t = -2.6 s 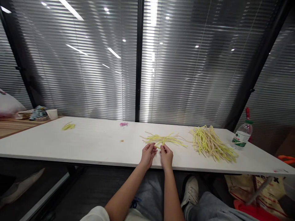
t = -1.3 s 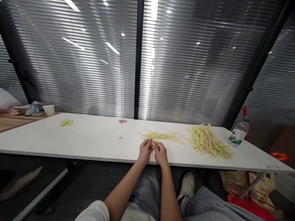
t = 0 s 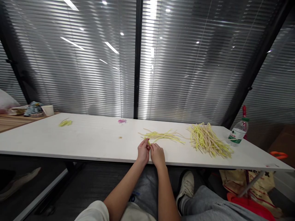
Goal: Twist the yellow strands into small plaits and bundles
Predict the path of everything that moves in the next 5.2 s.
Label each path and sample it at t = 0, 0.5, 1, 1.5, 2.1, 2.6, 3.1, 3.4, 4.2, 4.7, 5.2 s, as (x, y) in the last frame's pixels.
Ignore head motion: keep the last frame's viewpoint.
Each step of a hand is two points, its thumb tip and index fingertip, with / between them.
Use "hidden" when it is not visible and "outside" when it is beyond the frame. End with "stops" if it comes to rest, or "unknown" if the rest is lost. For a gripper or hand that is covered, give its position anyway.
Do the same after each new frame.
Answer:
small folded yellow strand bundle: (149, 144) (150, 144) (150, 144) (151, 144) (151, 143) (150, 142) (149, 145) (151, 151) (172, 145) (168, 146) (163, 146)
long pale yellow strand: hidden hidden hidden hidden hidden hidden hidden hidden hidden (177, 144) (185, 149)
left hand: (148, 139)/(149, 139) (149, 139)/(149, 139) (149, 139)/(150, 139) (149, 139)/(150, 139) (148, 139)/(149, 138) (150, 140)/(147, 138) (150, 141)/(146, 138) (148, 141)/(145, 137) (164, 141)/(165, 141) (162, 138)/(165, 136) (165, 140)/(167, 138)
right hand: (152, 146)/(149, 148) (152, 146)/(150, 148) (152, 146)/(150, 143) (153, 146)/(151, 147) (154, 145)/(151, 141) (153, 148)/(152, 141) (154, 148)/(152, 148) (156, 151)/(153, 150) (174, 146)/(174, 145) (178, 147)/(180, 147) (184, 148)/(182, 148)

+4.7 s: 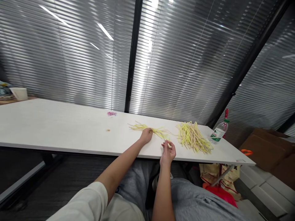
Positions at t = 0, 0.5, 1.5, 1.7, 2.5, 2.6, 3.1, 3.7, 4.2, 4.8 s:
long pale yellow strand: (165, 140) (172, 145) (165, 140) (165, 140) (156, 134) (156, 135) (155, 135) (155, 134) stops
left hand: (152, 133)/(154, 132) (154, 135)/(156, 134) (153, 127)/(153, 129) (155, 130)/(155, 130) (155, 133)/(156, 132) (155, 134)/(156, 133) (156, 131)/(155, 133) (156, 129)/(154, 131) (154, 129)/(152, 131) (152, 126)/(151, 129)
right hand: (166, 142)/(168, 142) (172, 143)/(170, 144) (167, 141)/(166, 139) (165, 140)/(165, 137) (156, 135)/(155, 134) (156, 136)/(155, 135) (156, 137)/(155, 137) (156, 136)/(156, 135) stops

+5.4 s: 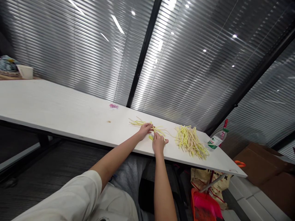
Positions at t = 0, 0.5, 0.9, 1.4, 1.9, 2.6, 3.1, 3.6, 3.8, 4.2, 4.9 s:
left hand: (153, 125)/(153, 126) (151, 123)/(149, 124) (150, 123)/(149, 124) (149, 122)/(148, 123) (149, 122)/(148, 122) (150, 124)/(149, 124) (150, 124)/(149, 125) (151, 125)/(150, 125) (151, 125)/(150, 125) (151, 125)/(150, 125) (153, 128)/(153, 129)

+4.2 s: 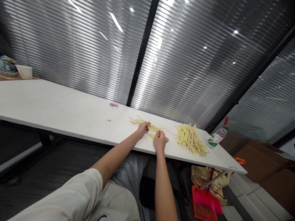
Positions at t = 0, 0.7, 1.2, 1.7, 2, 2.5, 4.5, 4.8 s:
left hand: (151, 123)/(150, 124) (153, 127)/(153, 128) (153, 127)/(154, 129) (157, 134)/(156, 134) stops

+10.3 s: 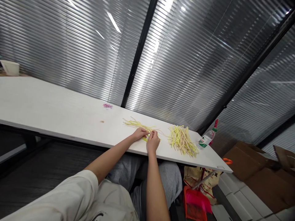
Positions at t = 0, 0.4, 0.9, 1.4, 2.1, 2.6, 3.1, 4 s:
left hand: (150, 133)/(148, 136) (148, 136)/(147, 139) (149, 134)/(149, 136) (150, 131)/(150, 133) (149, 131)/(149, 131) (149, 131)/(149, 132) (148, 130)/(148, 130) (148, 128)/(147, 129)

